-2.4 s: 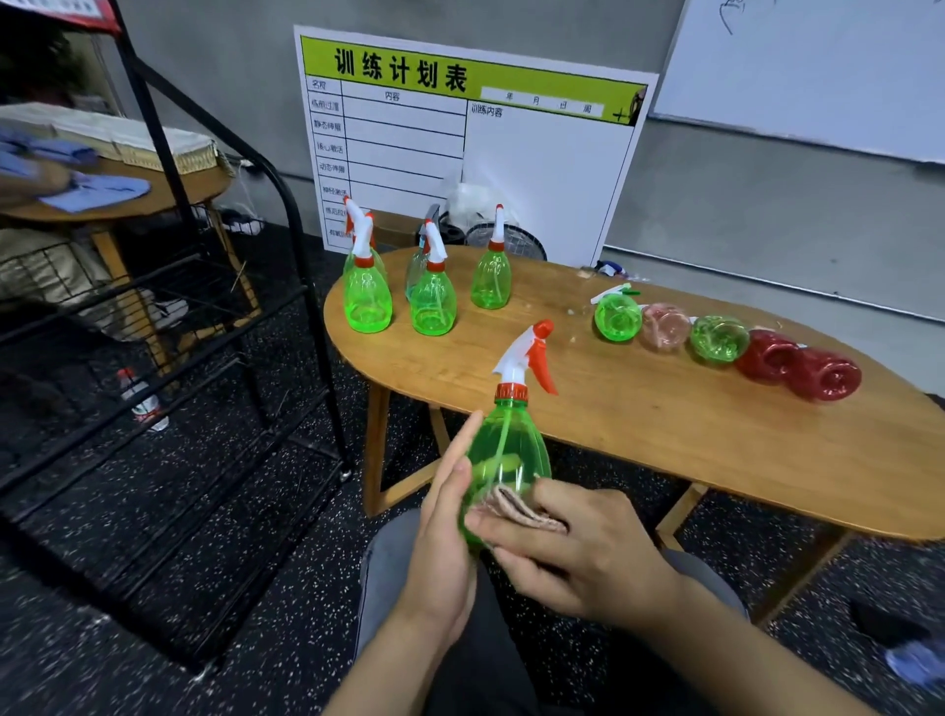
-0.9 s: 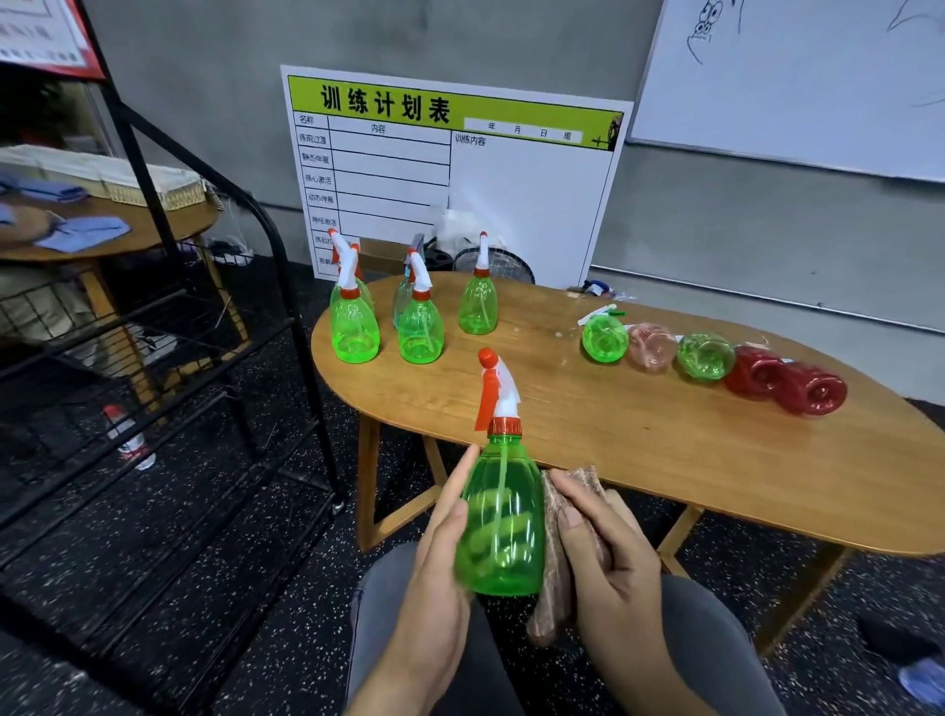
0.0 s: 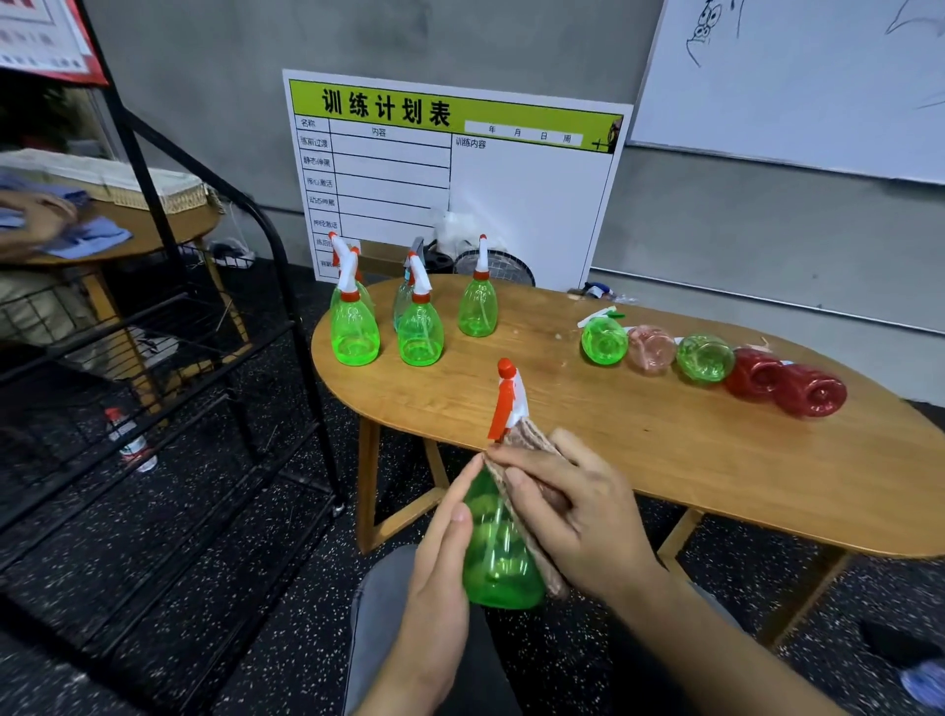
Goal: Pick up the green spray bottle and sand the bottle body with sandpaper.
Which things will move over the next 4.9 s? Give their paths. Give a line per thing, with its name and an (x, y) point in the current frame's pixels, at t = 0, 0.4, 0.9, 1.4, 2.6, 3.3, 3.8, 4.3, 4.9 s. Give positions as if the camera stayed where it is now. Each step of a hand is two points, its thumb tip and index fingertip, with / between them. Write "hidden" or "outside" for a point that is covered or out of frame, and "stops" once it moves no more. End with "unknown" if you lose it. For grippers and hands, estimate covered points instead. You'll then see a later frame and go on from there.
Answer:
folded brown sandpaper: (529, 487) (510, 548) (506, 560) (565, 525) (540, 451) (547, 422) (554, 416) (538, 394) (522, 398)
left hand: (477, 498)/(491, 458) (467, 508)/(490, 462) (462, 507)/(484, 463) (481, 505)/(476, 451) (530, 547)/(494, 467) (516, 541)/(481, 462) (525, 547)/(493, 468) (534, 558)/(499, 471) (538, 557)/(500, 476)
right hand: (518, 464)/(496, 439) (491, 575)/(462, 553) (480, 587)/(455, 557) (559, 487)/(541, 460) (516, 436)/(502, 413) (525, 407)/(517, 382) (531, 403)/(523, 378) (523, 389)/(516, 368) (503, 405)/(499, 383)

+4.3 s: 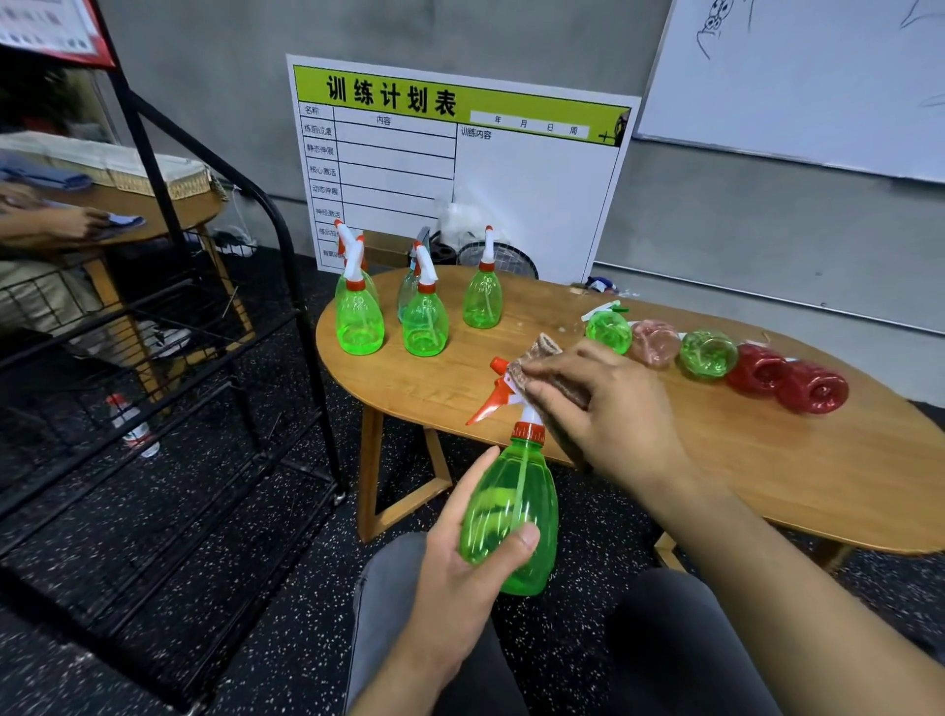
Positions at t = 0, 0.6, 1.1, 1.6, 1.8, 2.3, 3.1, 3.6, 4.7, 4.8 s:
green spray bottle with red trigger: (515, 495) (515, 496) (505, 496) (512, 494) (498, 490) (498, 490) (504, 487) (504, 480) stops
folded brown sandpaper: (546, 384) (530, 387) (535, 433) (535, 399) (555, 431) (555, 432) (535, 397) (546, 511) (551, 527) (554, 527)
left hand: (541, 545)/(507, 460) (544, 544)/(508, 465) (535, 539)/(499, 456) (536, 542)/(504, 457) (522, 534)/(486, 454) (522, 532)/(488, 453) (535, 533)/(491, 451) (515, 504)/(484, 454) (512, 519)/(475, 448) (507, 516)/(480, 450)
right hand: (532, 378)/(525, 358) (513, 394)/(507, 372) (515, 435)/(503, 412) (513, 361)/(505, 339) (524, 391)/(519, 377) (522, 396)/(520, 376) (519, 375)/(512, 344) (551, 475)/(541, 450) (554, 490)/(544, 462) (555, 490)/(547, 463)

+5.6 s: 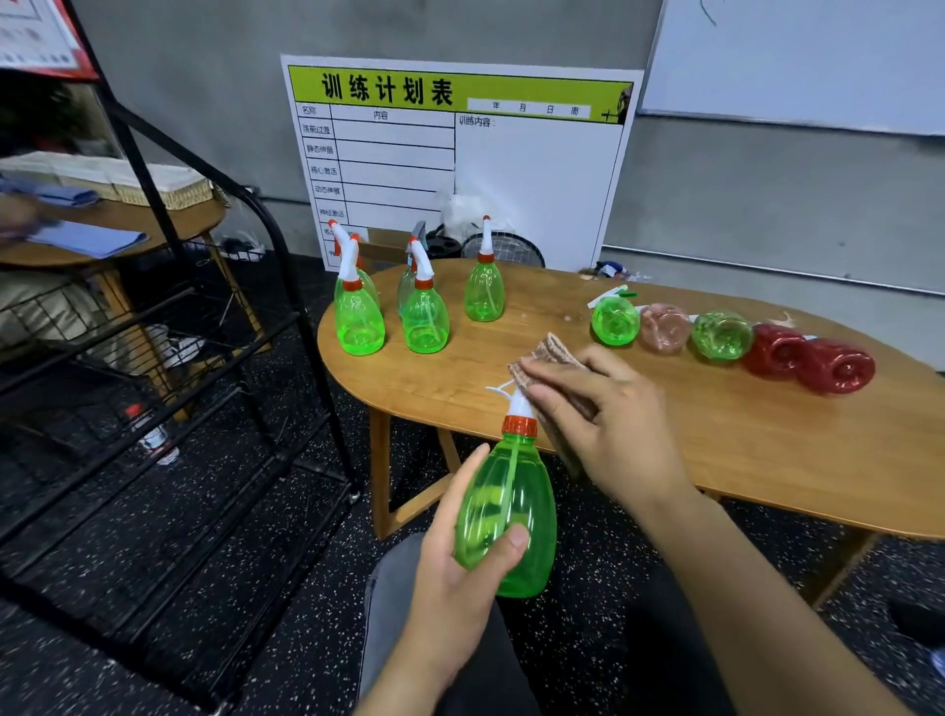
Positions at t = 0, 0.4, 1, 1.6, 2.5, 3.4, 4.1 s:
green spray bottle with red trigger: (509, 495) (505, 491) (509, 491) (497, 488) (483, 479) (505, 489) (491, 423)
folded brown sandpaper: (552, 387) (551, 392) (562, 392) (533, 427) (557, 422) (585, 393) (560, 447)
left hand: (525, 539)/(491, 457) (528, 537)/(486, 452) (531, 538)/(491, 453) (520, 528)/(480, 448) (503, 508)/(465, 438) (522, 538)/(488, 452) (510, 462)/(463, 413)
right hand: (536, 385)/(529, 354) (528, 395)/(523, 358) (544, 393)/(543, 354) (507, 431)/(497, 399) (540, 437)/(531, 402) (574, 374)/(576, 340) (533, 420)/(516, 389)

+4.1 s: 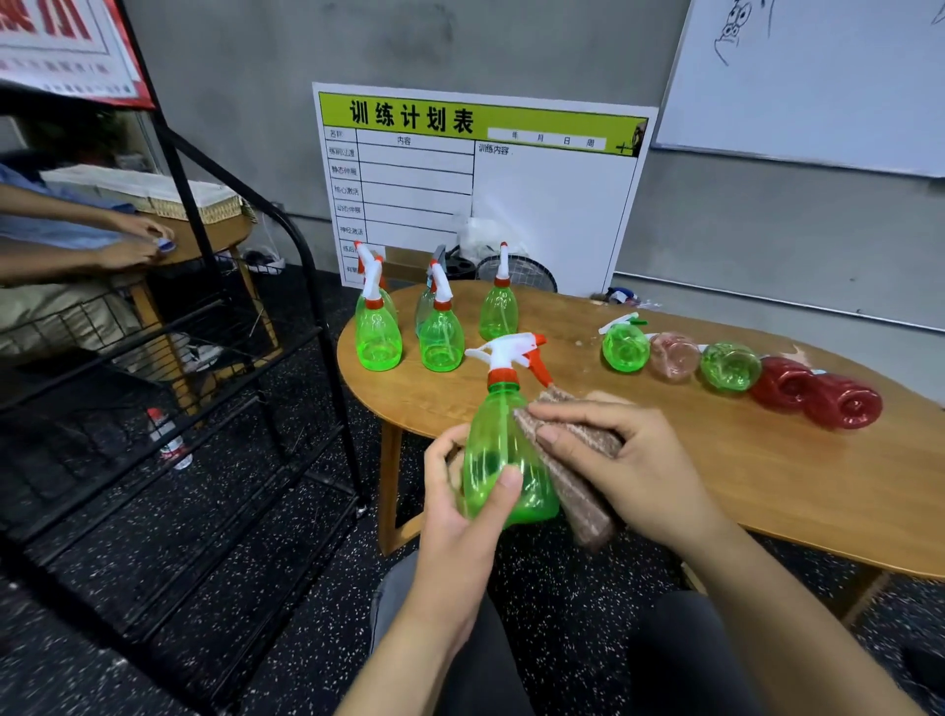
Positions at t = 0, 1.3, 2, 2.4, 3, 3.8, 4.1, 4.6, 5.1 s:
green spray bottle with red trigger: (506, 440) (653, 151) (638, 145) (636, 177) (607, 249) (543, 349) (524, 373) (512, 358) (506, 331)
folded brown sandpaper: (571, 465) (757, 136) (762, 183) (755, 166) (713, 251) (587, 421) (567, 431) (544, 406) (533, 371)
left hand: (524, 477)/(479, 429) (707, 220)/(653, 48) (686, 221)/(612, 55) (707, 254)/(622, 95) (667, 306)/(596, 178) (559, 392)/(549, 335) (544, 419)/(507, 354) (521, 402)/(493, 347) (516, 366)/(485, 322)
right hand: (546, 439)/(531, 409) (707, 132)/(690, 60) (711, 195)/(681, 135) (709, 168)/(679, 117) (686, 251)/(667, 208) (576, 388)/(574, 368) (559, 405)/(555, 387) (538, 384)/(537, 373) (532, 349)/(533, 341)

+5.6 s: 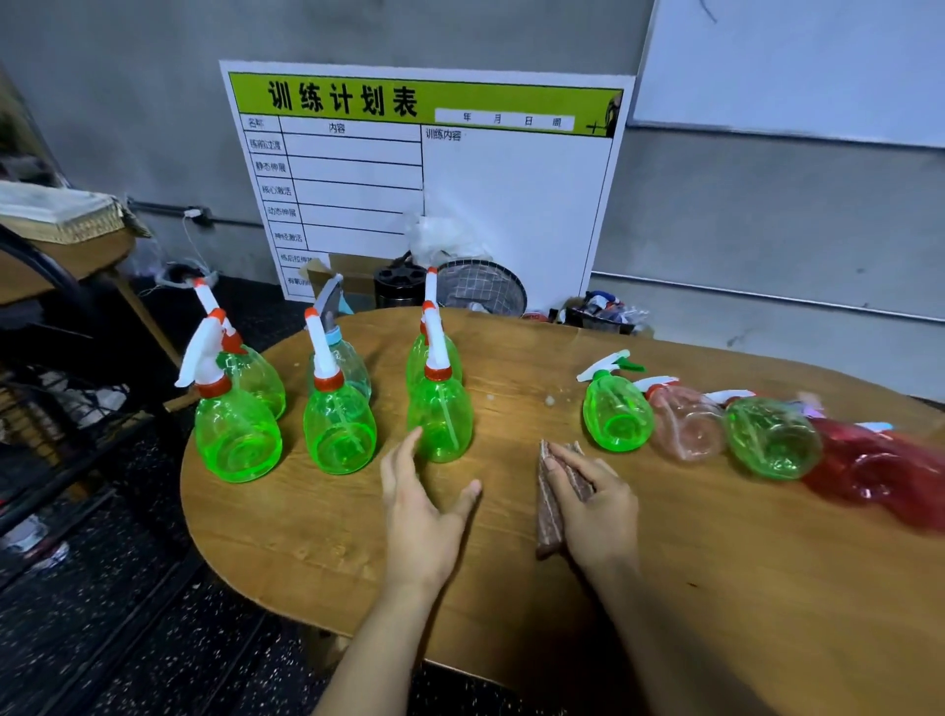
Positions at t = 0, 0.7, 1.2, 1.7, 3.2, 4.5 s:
green spray bottle with green trigger: (617, 409) (617, 409) (618, 412) (601, 461) outside outside
folded brown sandpaper: (554, 499) (704, 520) (708, 514) (706, 563) outside outside
left hand: (478, 486)/(421, 427) (658, 460)/(611, 386) (651, 448)/(619, 384) (633, 519)/(585, 459) outside outside
right hand: (548, 467)/(547, 447) (701, 487)/(704, 465) (705, 485)/(708, 463) (695, 525)/(699, 502) outside outside

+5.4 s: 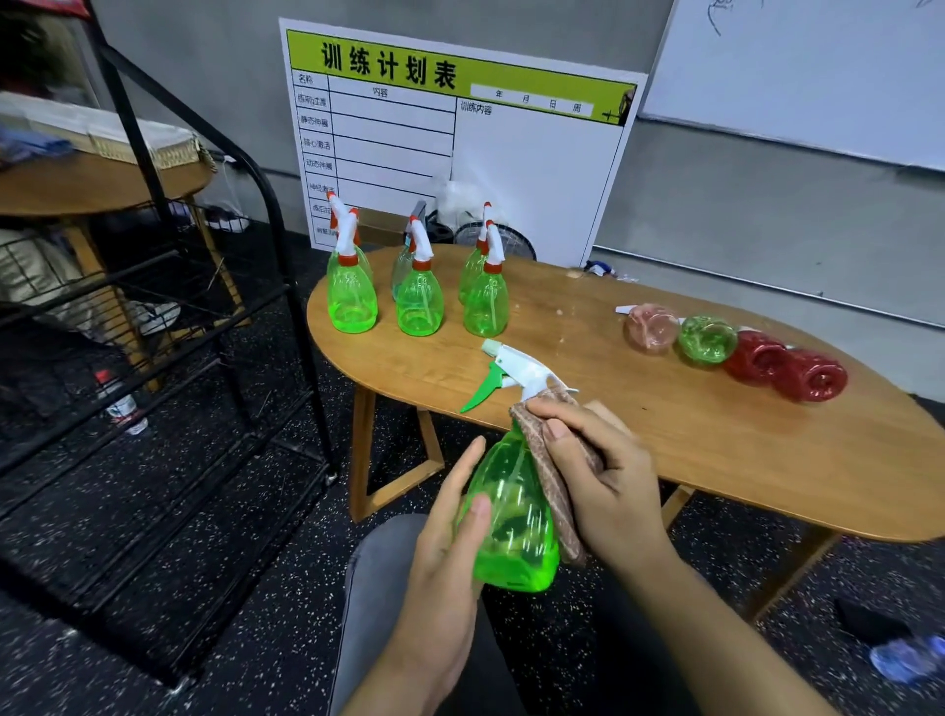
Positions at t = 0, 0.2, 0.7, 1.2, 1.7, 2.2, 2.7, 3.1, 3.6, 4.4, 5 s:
green spray bottle with green trigger: (514, 487) (508, 490) (506, 491) (506, 477) (493, 477) (493, 481) (490, 481) (491, 481) (497, 474) (494, 481) (510, 494)
folded brown sandpaper: (552, 465) (537, 483) (536, 483) (517, 517) (500, 515) (541, 470) (526, 485) (521, 487) (512, 530) (522, 494) (553, 457)
left hand: (499, 503)/(496, 444) (495, 491)/(496, 442) (481, 482)/(495, 445) (466, 486)/(489, 445) (453, 485)/(475, 443) (523, 514)/(481, 441) (471, 487)/(476, 437) (468, 475)/(475, 436) (456, 484)/(477, 440) (466, 475)/(479, 438) (486, 486)/(491, 438)
right hand: (553, 426)/(531, 403) (540, 445)/(514, 417) (535, 453)/(507, 427) (497, 539)/(471, 514) (484, 538)/(456, 510) (534, 430)/(517, 401) (515, 453)/(494, 423) (513, 464)/(488, 437) (485, 554)/(459, 524) (509, 482)/(487, 451) (547, 420)/(528, 395)

